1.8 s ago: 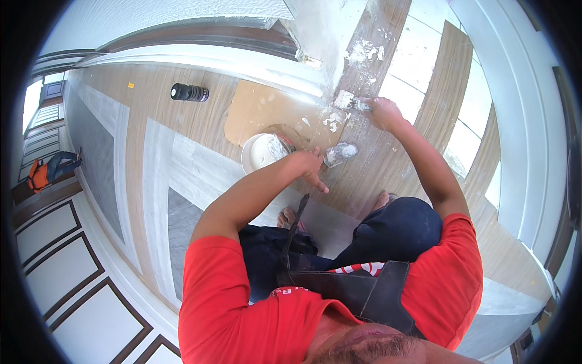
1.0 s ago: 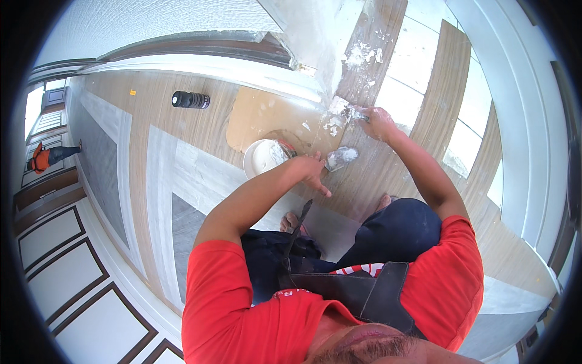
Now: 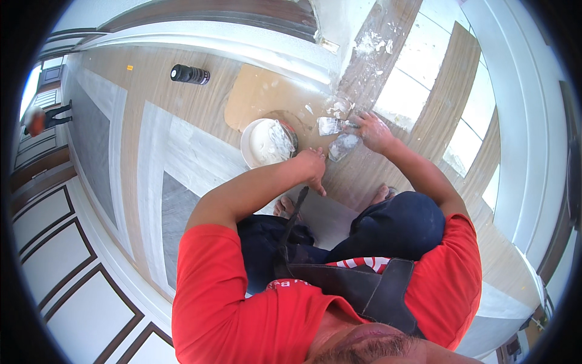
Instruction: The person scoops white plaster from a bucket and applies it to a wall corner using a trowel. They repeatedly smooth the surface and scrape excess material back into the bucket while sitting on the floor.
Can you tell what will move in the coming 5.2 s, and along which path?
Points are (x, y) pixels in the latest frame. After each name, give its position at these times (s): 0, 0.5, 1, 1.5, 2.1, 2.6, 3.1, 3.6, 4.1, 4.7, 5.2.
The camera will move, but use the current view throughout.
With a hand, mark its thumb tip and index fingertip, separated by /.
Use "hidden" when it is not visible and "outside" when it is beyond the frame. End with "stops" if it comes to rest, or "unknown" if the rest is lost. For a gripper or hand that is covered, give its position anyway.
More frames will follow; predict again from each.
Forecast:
narrow putty knife with handle: (336, 126) (350, 134) (353, 120) (378, 102) (380, 46) (393, 42) (367, 93) (371, 92) (385, 37) (386, 56) (362, 95)
left hand: (322, 196)/(320, 155) (322, 196)/(319, 157) (321, 195)/(318, 155) (326, 191)/(322, 152) (292, 217)/(285, 161) (280, 204)/(271, 151) (260, 193)/(247, 146) (254, 203)/(246, 163) (251, 194)/(239, 158) (249, 188)/(240, 151) (246, 181)/(238, 147)
right hand: (362, 134)/(343, 128) (374, 138)/(358, 133) (371, 137)/(365, 124) (380, 121)/(385, 107) (385, 61)/(385, 57) (404, 58)/(402, 50) (377, 108)/(379, 94) (384, 112)/(384, 95) (387, 47)/(386, 32) (385, 74)/(393, 65) (376, 113)/(373, 98)

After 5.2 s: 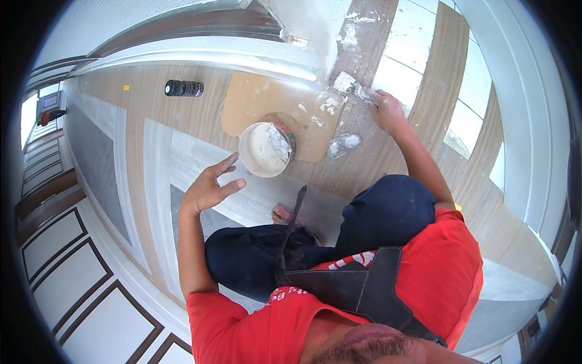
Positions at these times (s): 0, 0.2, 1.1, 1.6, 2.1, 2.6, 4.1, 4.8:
narrow putty knife with handle: (353, 87) (352, 86) (351, 86) (344, 113) (333, 132) (338, 137) (344, 88) (335, 84)
left hand: (245, 185)/(235, 154) (243, 186)/(233, 156) (249, 184)/(236, 155) (319, 197)/(310, 178) (351, 178)/(328, 151) (351, 186)/(329, 158) (346, 190)/(325, 158) (347, 193)/(327, 158)
right hand: (369, 104)/(364, 89) (368, 102)/(363, 90) (365, 101)/(363, 89) (362, 126)/(358, 114) (356, 133)/(342, 124) (361, 138)/(347, 130) (365, 97)/(361, 96) (349, 92)/(350, 93)

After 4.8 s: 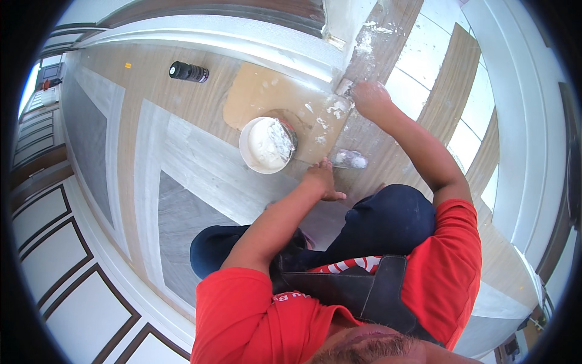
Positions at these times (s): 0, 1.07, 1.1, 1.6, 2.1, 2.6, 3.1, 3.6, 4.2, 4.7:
narrow putty knife with handle: (346, 88) (354, 90) (352, 89) (353, 89) (370, 106) (377, 111) stops
wide plaster-covered scraper: (280, 141) (280, 141) (280, 141) (280, 141) (280, 141) (280, 141) (282, 139) (280, 139) (279, 138) (279, 127)
left hand: (343, 197)/(326, 161) (345, 199)/(328, 163) (345, 198)/(328, 162) (341, 197)/(325, 160) (335, 198)/(323, 167) (265, 197)/(254, 167) (231, 183)/(217, 148) (170, 125)/(158, 101) (193, 104)/(177, 83) (154, 75)/(161, 65)
right hand: (359, 98)/(359, 99) (374, 98)/(373, 99) (371, 98)/(370, 100) (364, 98)/(365, 99) (383, 127)/(383, 113) (328, 129)/(315, 126) (292, 134)/(291, 133) (278, 122)/(282, 119) (283, 136)/(277, 131) (290, 121)/(286, 118)

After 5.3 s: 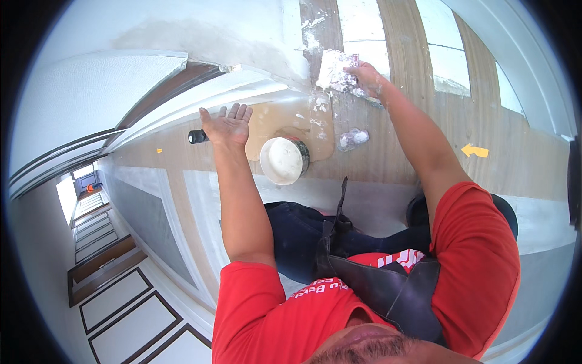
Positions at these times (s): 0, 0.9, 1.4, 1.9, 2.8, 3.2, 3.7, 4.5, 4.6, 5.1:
wide plaster-covered scraper: (337, 71) (282, 37) (296, 63) (300, 41) (287, 48) (297, 43) (294, 60) (284, 46) (275, 50) (307, 47)
left hand: (200, 110)/(225, 110) (180, 117)/(217, 99) (179, 120)/(216, 100) (179, 111)/(219, 94) unknown
right hand: (342, 68)/(339, 68) (278, 32)/(289, 32) (299, 57)/(306, 64) (299, 34)/(309, 38) (286, 42)/(294, 47) (298, 36)/(311, 38) (293, 58)/(304, 52) (282, 56)/(290, 54) (271, 52)/(280, 52) (312, 40)/(321, 45)

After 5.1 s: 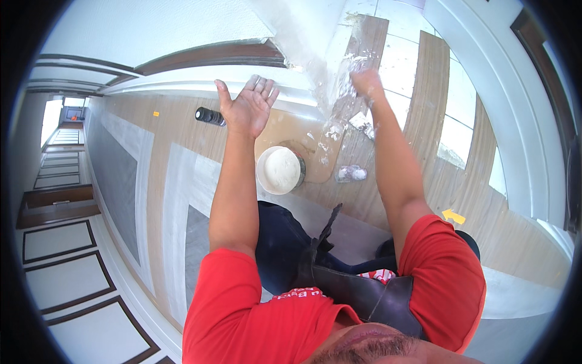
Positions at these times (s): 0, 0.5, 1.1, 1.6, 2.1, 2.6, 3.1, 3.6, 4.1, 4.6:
wide plaster-covered scraper: (346, 79) (331, 60) (335, 92) (318, 79) (346, 83) (330, 87) (336, 82) (326, 77) (329, 55) (321, 55)
right hand: (352, 75)/(357, 83) (344, 59)/(341, 65) (343, 87)/(345, 92) (314, 73)/(323, 77) (354, 76)/(357, 83) (339, 77)/(337, 85) (346, 75)/(345, 80) (326, 66)/(327, 71) (340, 45)/(338, 50) (321, 41)/(323, 48)

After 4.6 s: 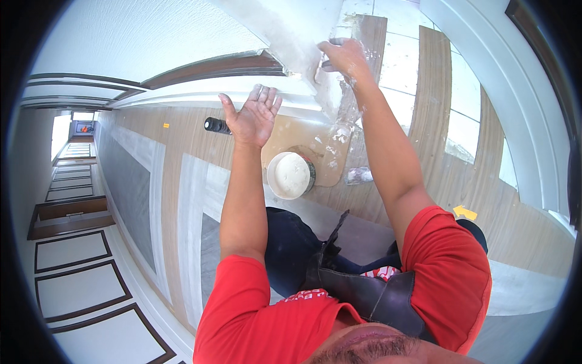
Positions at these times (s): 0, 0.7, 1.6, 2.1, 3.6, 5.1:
wide plaster-covered scraper: (323, 59) (319, 26) (336, 37) (313, 47) (334, 73) (340, 86)
right hand: (321, 45)/(324, 51) (337, 15)/(338, 17) (351, 31)/(355, 26) (307, 34)/(324, 31) (346, 60)/(342, 64) (347, 76)/(348, 85)

